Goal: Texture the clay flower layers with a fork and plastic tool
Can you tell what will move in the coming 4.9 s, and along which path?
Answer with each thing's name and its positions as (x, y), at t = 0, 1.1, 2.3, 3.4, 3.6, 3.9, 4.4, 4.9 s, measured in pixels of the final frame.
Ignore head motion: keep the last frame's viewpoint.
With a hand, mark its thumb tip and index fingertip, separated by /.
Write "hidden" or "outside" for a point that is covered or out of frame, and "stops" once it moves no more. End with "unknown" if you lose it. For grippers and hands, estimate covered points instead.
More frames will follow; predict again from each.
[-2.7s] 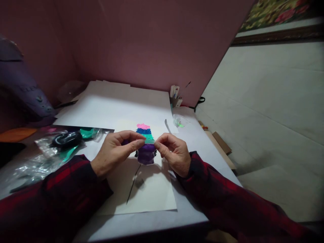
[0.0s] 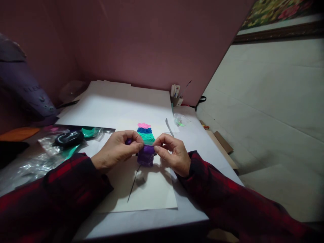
plastic bag of purple clay: (146, 155) hidden (98, 134) stops
small piece of purple clay: (129, 142) hidden hidden (141, 167) (148, 176) (151, 169) (148, 153) (146, 149)
right hand: (155, 147)/(155, 149) (157, 142)/(156, 143) (166, 137)/(164, 136) (167, 137)/(166, 135) (168, 136)/(167, 134) (172, 132)/(171, 130) (161, 147)/(157, 145) (150, 156)/(148, 150)

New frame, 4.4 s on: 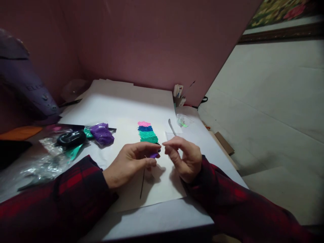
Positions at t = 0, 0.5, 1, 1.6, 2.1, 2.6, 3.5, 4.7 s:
small piece of purple clay: (153, 155) (151, 151) (155, 149) (157, 146) (156, 146) (157, 151) (155, 148) (152, 150)
left hand: (159, 161)/(161, 152) (158, 150)/(159, 144) (158, 152)/(158, 154) (154, 148)/(152, 157) (155, 150)/(156, 140) (156, 151)/(153, 159) (156, 151)/(156, 150) (154, 151)/(152, 156)
right hand: (167, 149)/(163, 147) (156, 158)/(154, 151) (160, 155)/(157, 146) (163, 151)/(160, 148) (160, 149)/(156, 145) (155, 159)/(155, 147) (160, 153)/(156, 144) (158, 155)/(155, 151)

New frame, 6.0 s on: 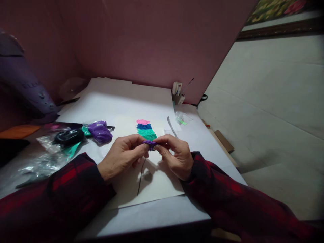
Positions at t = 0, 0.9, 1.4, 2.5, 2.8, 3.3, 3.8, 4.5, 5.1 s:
small piece of purple clay: (150, 143) (149, 147) (152, 145) (149, 147) (150, 148) (149, 148) (149, 148) (150, 147) (151, 150)

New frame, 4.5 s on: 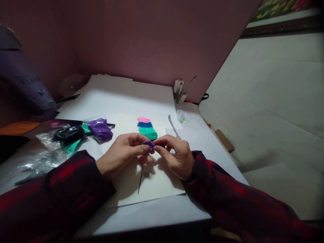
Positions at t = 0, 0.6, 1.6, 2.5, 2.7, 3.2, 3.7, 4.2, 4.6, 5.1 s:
small piece of purple clay: (151, 145) (152, 148) (152, 148) (150, 145) (150, 145) (151, 147) (152, 146) (152, 147) (153, 149) (151, 153)
left hand: (153, 147)/(151, 146) (154, 144)/(154, 150) (154, 148)/(152, 150) (154, 148)/(151, 144) (153, 149)/(151, 139) (152, 147)/(152, 141) (151, 144)/(151, 146) (153, 144)/(150, 147) (155, 148)/(152, 145) (155, 147)/(151, 150)

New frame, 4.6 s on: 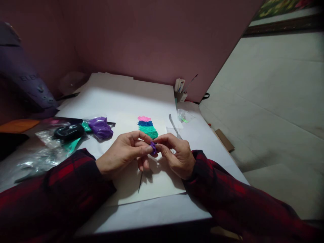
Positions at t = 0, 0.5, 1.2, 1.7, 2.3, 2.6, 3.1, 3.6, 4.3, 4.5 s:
left hand: (155, 147)/(153, 144) (156, 146)/(152, 150) (154, 142)/(153, 144) (153, 142)/(153, 147) (154, 147)/(152, 147) (155, 147)/(152, 150) (157, 149)/(154, 153) (158, 154)/(154, 155) (155, 145)/(155, 148) (155, 144)/(154, 150)
right hand: (157, 147)/(154, 143) (156, 150)/(153, 147) (153, 152)/(153, 143) (155, 149)/(151, 143) (157, 149)/(153, 144) (155, 153)/(153, 148) (153, 156)/(152, 150) (153, 158)/(151, 151) (155, 150)/(153, 144) (155, 153)/(152, 148)

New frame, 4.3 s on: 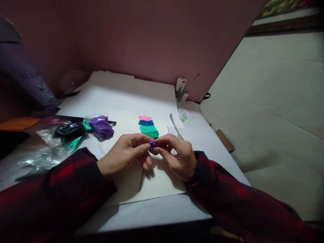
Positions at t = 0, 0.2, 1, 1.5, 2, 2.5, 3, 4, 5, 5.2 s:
left hand: (156, 145)/(156, 147) (156, 143)/(155, 150) (156, 145)/(153, 144) (154, 146)/(153, 144) (155, 146)/(154, 143) (156, 146)/(151, 147) (157, 148)/(150, 149) (156, 144)/(152, 147) (153, 139)/(150, 142) (146, 132)/(145, 133)
right hand: (157, 150)/(154, 144) (156, 152)/(153, 147) (156, 150)/(155, 146) (154, 152)/(155, 147) (155, 151)/(154, 145) (153, 154)/(153, 149) (155, 154)/(153, 151) (155, 150)/(154, 146) (159, 148)/(156, 144) (160, 144)/(159, 142)

